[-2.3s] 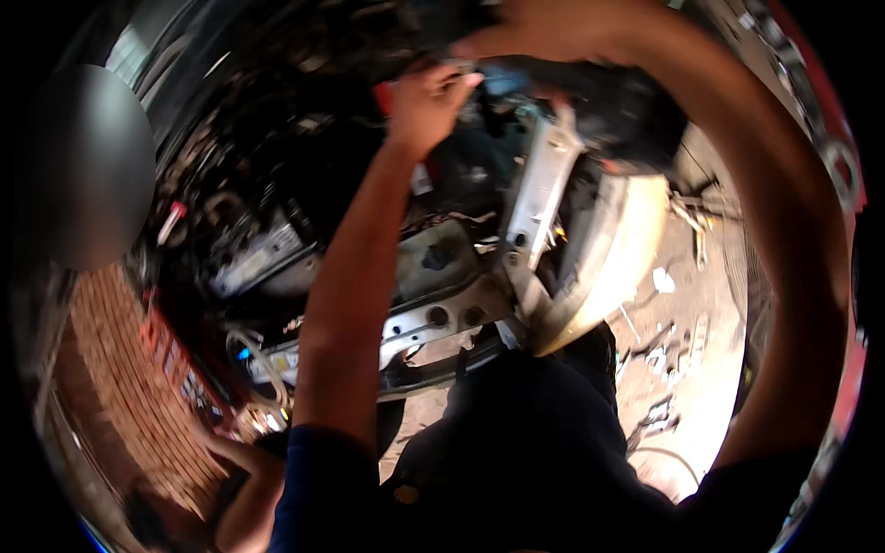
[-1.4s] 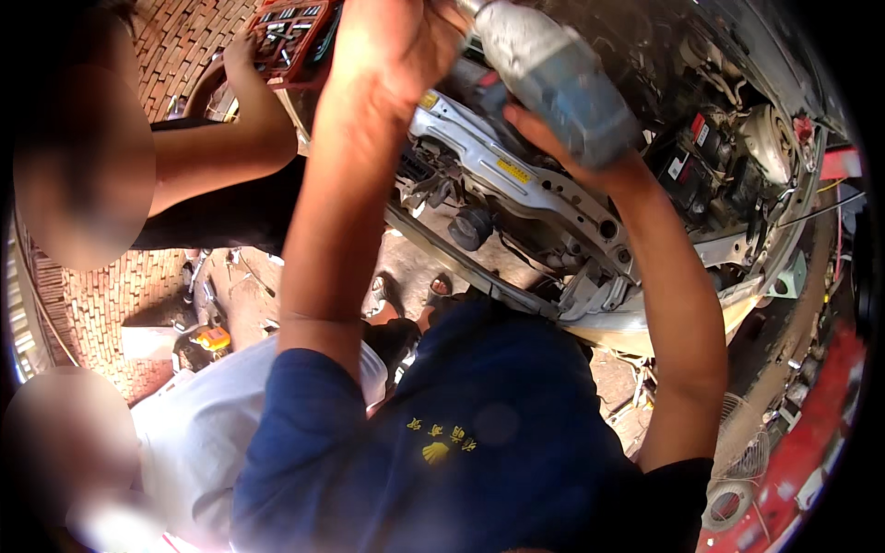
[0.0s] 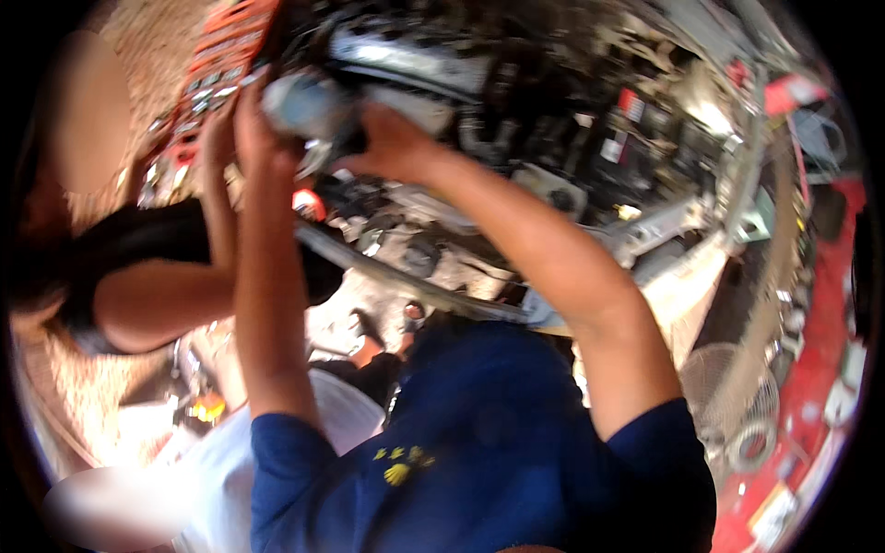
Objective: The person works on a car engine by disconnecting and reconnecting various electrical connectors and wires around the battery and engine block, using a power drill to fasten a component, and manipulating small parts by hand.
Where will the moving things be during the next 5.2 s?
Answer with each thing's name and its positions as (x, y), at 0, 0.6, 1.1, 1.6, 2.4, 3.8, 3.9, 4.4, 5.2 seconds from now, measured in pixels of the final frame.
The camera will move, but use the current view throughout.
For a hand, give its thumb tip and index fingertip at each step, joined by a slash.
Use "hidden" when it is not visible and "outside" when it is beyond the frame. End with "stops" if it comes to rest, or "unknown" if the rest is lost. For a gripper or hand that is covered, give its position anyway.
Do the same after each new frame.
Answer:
battery cable terminal with red cover: hidden (637, 85) (637, 85) (637, 85) (625, 71) (645, 94) (647, 94) (640, 85) (655, 84)
left hand: (264, 75)/(285, 69) (574, 236)/(560, 172) (619, 133)/(600, 129) (619, 103)/(599, 78) (619, 73)/(624, 57) (594, 89)/(599, 84) (593, 103)/(598, 97) (592, 112)/(597, 99) (596, 95)/(601, 93)
right hand: (335, 170)/(339, 111) (634, 153)/(656, 150) (627, 167)/(640, 183) (634, 164)/(646, 183) (625, 164)/(641, 181) (648, 115)/(651, 90) (648, 112)/(651, 90) (629, 93)/(631, 86) (652, 87)/(659, 81)

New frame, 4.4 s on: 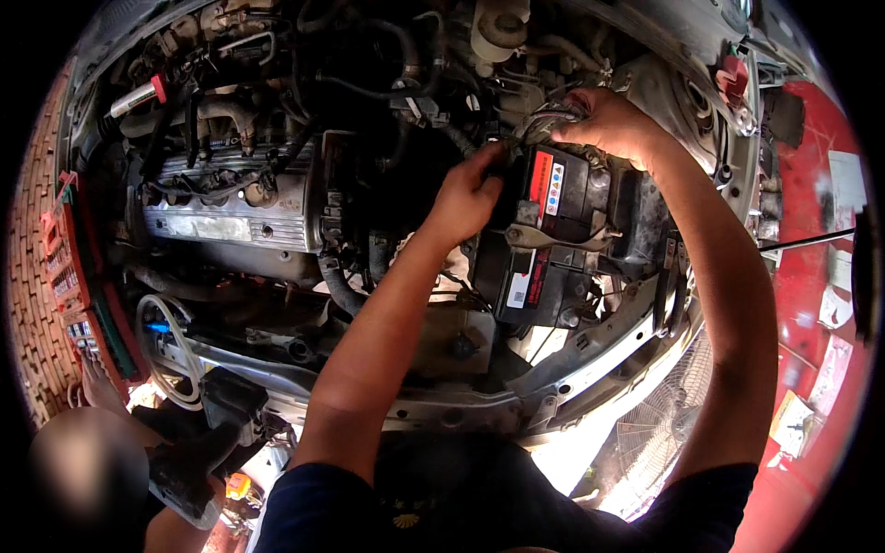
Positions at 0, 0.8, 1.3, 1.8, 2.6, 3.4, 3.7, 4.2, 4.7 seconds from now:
battery cable terminal with red cover: (570, 108) (595, 107) (575, 133) (569, 131) (588, 136) (584, 135) (594, 141) (590, 145) (567, 137)
left hand: (497, 179)/(503, 149) (501, 146)/(508, 138) (498, 142)/(501, 142) (547, 144)/(535, 124) (579, 148)/(550, 141) (590, 137)/(556, 128) (595, 145)/(551, 134) (610, 146)/(583, 136) (588, 117)/(556, 126)
right hand: (553, 139)/(555, 111) (591, 125)/(602, 100) (586, 146)/(600, 123) (577, 149)/(595, 125) (579, 161)/(588, 132) (574, 160)/(584, 135) (654, 131)/(635, 123) (679, 366)/(685, 337) (623, 386)/(640, 362)

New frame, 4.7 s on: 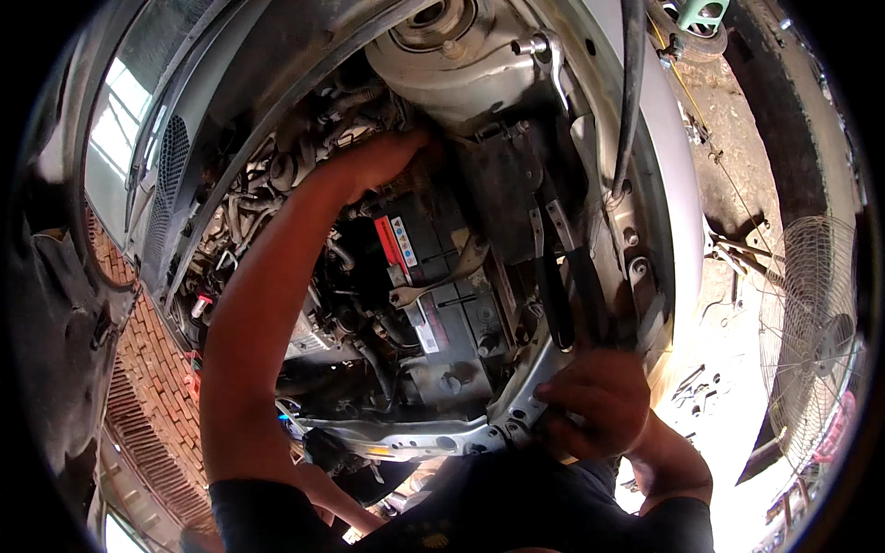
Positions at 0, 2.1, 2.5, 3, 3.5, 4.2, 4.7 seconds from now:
battery cable terminal with red cover: (430, 156) (443, 150) (453, 147) (454, 149) (461, 151) (461, 162) (399, 177)
left hand: (425, 126)/(428, 147) (444, 124)/(449, 149) (454, 120)/(463, 140) (482, 121)/(481, 120) (487, 121)/(491, 122) (482, 112)/(478, 121) (390, 132)/(390, 124)
right hand: (548, 416)/(546, 389) (555, 400)/(559, 369) (600, 399)/(603, 369) (457, 220)/(483, 207) (466, 210)/(489, 204) (457, 213)/(487, 204) (533, 296)/(546, 252)

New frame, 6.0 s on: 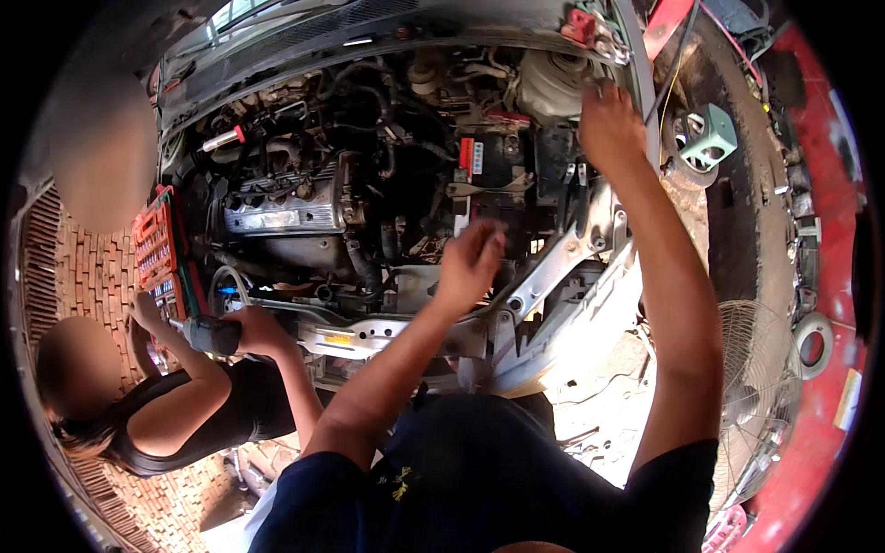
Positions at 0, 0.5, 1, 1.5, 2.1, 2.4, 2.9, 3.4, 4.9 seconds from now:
ratchet wrench with dark grip: (592, 86) (628, 49) (551, 261) (500, 329) (589, 170) (563, 120) (558, 132) (531, 127) (531, 143)
left hand: (500, 236)/(503, 231) (482, 220)/(487, 217) (438, 266)/(430, 241) (480, 293)/(479, 276) (519, 194)/(502, 146) (512, 153)/(514, 100) (516, 161)/(516, 117) (501, 155)/(505, 104) (485, 132)/(519, 110)
right hand: (592, 113)/(592, 85) (631, 63)/(637, 57) (555, 159)/(540, 167) (498, 289)/(479, 308) (594, 165)/(591, 171) (567, 102)/(574, 117) (552, 117)/(563, 126) (516, 119)/(538, 133) (526, 144)/(525, 141)

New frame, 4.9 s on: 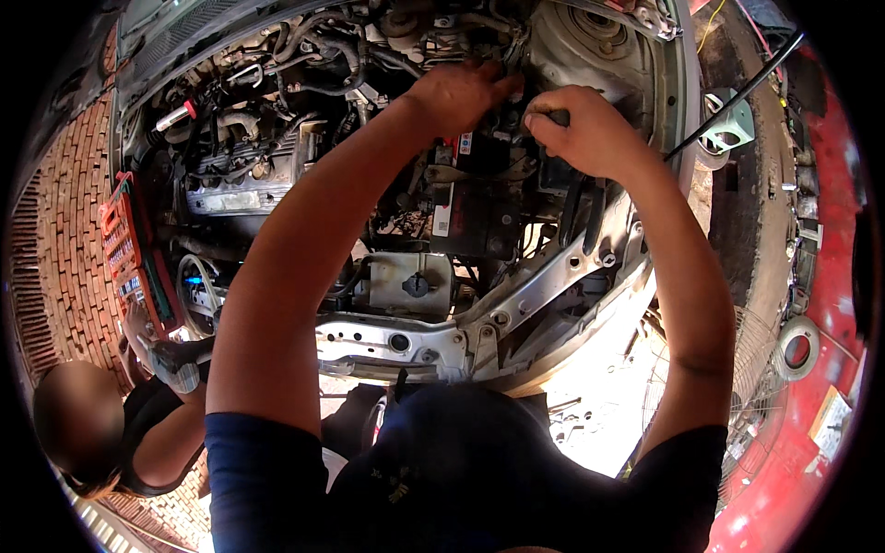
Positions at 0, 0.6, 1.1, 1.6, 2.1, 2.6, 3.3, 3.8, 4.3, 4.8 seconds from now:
cordless impact driver: (180, 362) (180, 362) (180, 362) (186, 341) (184, 356) (346, 184) (381, 148) (382, 134) (385, 141) (385, 147)
ratchet wrench with dark grip: (536, 122) (530, 155) (564, 109) (585, 97) (544, 118) (543, 117) (547, 121) (541, 124) stops
left hand: (478, 97)/(523, 74) (487, 92)/(529, 83) (423, 308)/(394, 259) (209, 319)/(191, 329) (177, 343)/(186, 329) (357, 177)/(365, 178) (388, 147)/(393, 152) (395, 145)/(401, 136) (399, 156)/(403, 145) (399, 155)/(404, 143)
right hand: (530, 123)/(530, 116) (527, 179)/(541, 167) (562, 94)/(568, 85) (570, 106)/(577, 91) (541, 117)/(542, 115) (535, 117)/(537, 113) (538, 121)/(540, 118) stops

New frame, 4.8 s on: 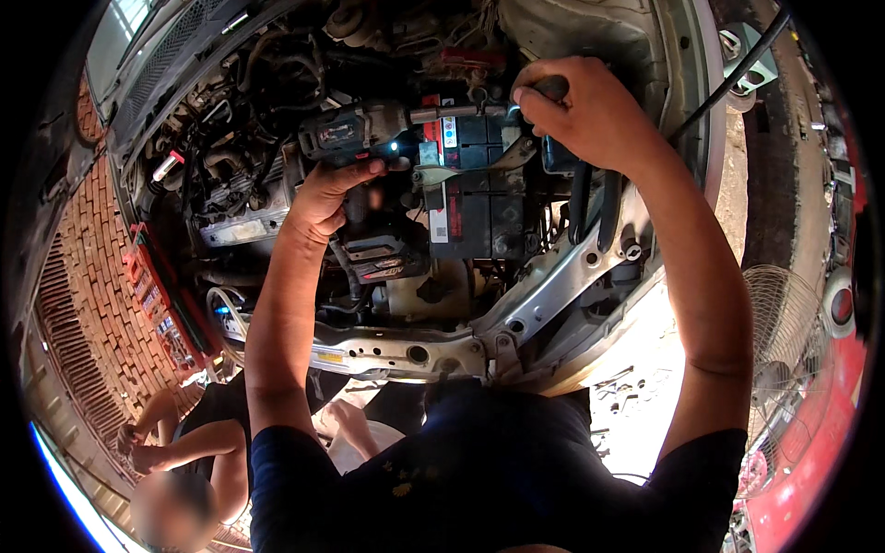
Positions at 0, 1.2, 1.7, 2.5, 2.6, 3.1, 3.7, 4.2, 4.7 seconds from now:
cordless impact driver: (359, 159) (352, 152) (308, 163) (247, 390) (258, 384) (264, 360) (267, 346) (266, 340) (252, 407)
ratchet wrench with dark grip: (530, 100) (528, 95) (538, 81) (392, 325) (381, 354) (465, 356) (570, 329) (627, 331) (653, 268)
left hand: (379, 162)/(385, 146) (376, 164)/(377, 139) (325, 175)/(330, 143) (236, 374)/(236, 359) (251, 366)/(253, 353) (251, 339)/(255, 333) (251, 333)/(272, 326) (250, 347)/(268, 344) (359, 398)/(356, 405)
right hand: (519, 95)/(522, 92) (516, 95)/(519, 87) (522, 79)/(537, 75) (425, 363)/(414, 318) (409, 391)/(400, 346) (486, 382)/(472, 361) (580, 363)/(577, 322) (611, 336)/(622, 318) (642, 284)/(656, 259)

